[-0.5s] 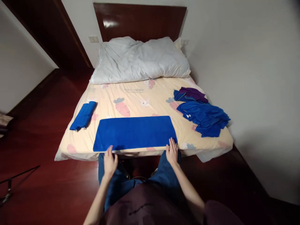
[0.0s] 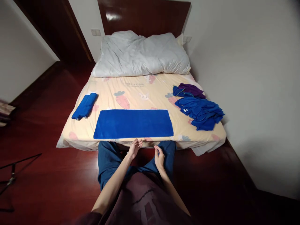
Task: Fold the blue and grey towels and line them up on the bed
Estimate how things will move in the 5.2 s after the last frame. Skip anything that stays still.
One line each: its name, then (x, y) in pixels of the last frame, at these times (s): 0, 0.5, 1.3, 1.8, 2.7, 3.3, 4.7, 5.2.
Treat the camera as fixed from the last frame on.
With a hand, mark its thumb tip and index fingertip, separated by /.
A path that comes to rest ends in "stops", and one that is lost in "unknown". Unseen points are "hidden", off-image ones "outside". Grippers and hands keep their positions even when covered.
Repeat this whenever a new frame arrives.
blue towel: (134, 124) (134, 124) (132, 124) (133, 120) (124, 74) (136, 89) (138, 94) (136, 116)
left hand: (137, 140)/(138, 139) (137, 137)/(138, 135) (137, 138)/(137, 136) (134, 138)/(134, 135) (68, 17)/(73, 30) (88, 42)/(91, 50) (112, 94)/(112, 94) (121, 128)/(120, 130)
right hand: (156, 148)/(154, 146) (152, 132)/(149, 131) (135, 110)/(136, 110) (136, 102)/(136, 102) (169, 27)/(171, 30) (186, 63)/(188, 60) (162, 101)/(164, 100) (149, 128)/(153, 129)

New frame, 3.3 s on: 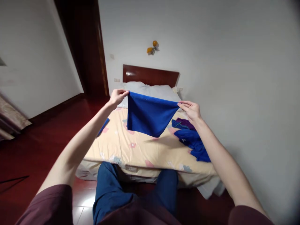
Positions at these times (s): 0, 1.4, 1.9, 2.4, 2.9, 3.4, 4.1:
blue towel: (150, 114) (148, 120) (142, 139) (142, 141) (142, 145) (142, 146) (141, 148)
left hand: (130, 91)/(128, 94) (130, 117)/(129, 118) (127, 149)/(126, 151) (126, 151)/(125, 152) (128, 153)/(125, 158) (133, 132)/(129, 135) (132, 131)/(131, 131)
right hand: (177, 105)/(179, 103) (164, 126)/(166, 126) (153, 151)/(156, 153) (155, 155)/(159, 157) (156, 157)/(159, 159) (153, 138)/(155, 139) (154, 135)/(154, 135)

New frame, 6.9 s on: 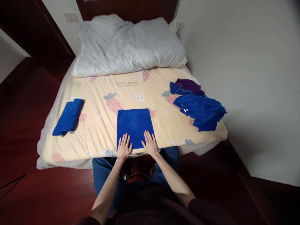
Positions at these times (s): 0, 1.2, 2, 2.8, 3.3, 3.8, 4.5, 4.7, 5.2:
left hand: (132, 144)/(130, 135) (118, 151)/(118, 151) (120, 153)/(119, 148) (117, 150)/(120, 146) (118, 148)/(119, 146) (117, 146)/(117, 145) stops
right hand: (142, 141)/(144, 133) (155, 146)/(155, 145) (155, 148)/(153, 142) (154, 144)/(152, 141) (154, 142)/(154, 140) (155, 140)/(154, 139) stops

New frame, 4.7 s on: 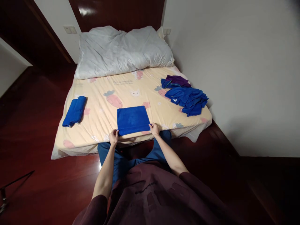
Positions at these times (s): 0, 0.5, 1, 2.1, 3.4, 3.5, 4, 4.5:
left hand: (118, 130)/(118, 131) (119, 130)/(117, 130) (127, 136)/(128, 130) (120, 134)/(123, 129) (118, 133)/(118, 132) stops
right hand: (150, 125)/(149, 124) (149, 125)/(149, 125) (144, 132)/(141, 128) (149, 128)/(144, 125) (150, 126)/(152, 129) (150, 126)/(153, 129) (150, 126)/(151, 128) (150, 125)/(149, 127)

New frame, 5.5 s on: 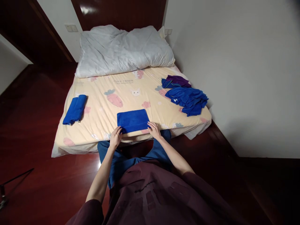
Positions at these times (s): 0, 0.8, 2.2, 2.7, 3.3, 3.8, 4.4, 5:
blue towel: (133, 121) (133, 121) (134, 125) (133, 125) (133, 125) (133, 126) stops
right hand: (149, 127)/(146, 124) (149, 127)/(144, 123) (150, 126)/(152, 129) (149, 125)/(151, 128) (148, 124)/(150, 127) (146, 131)/(144, 126) (148, 129)/(143, 125) (149, 128)/(147, 126)

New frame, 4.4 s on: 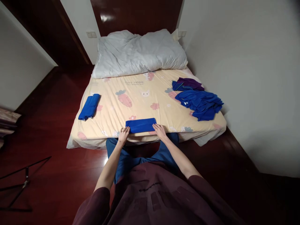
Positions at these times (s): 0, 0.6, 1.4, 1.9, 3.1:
left hand: (127, 133)/(131, 128) (127, 133)/(128, 131) (125, 130)/(124, 129) (135, 134)/(135, 126) (132, 124)/(131, 128)

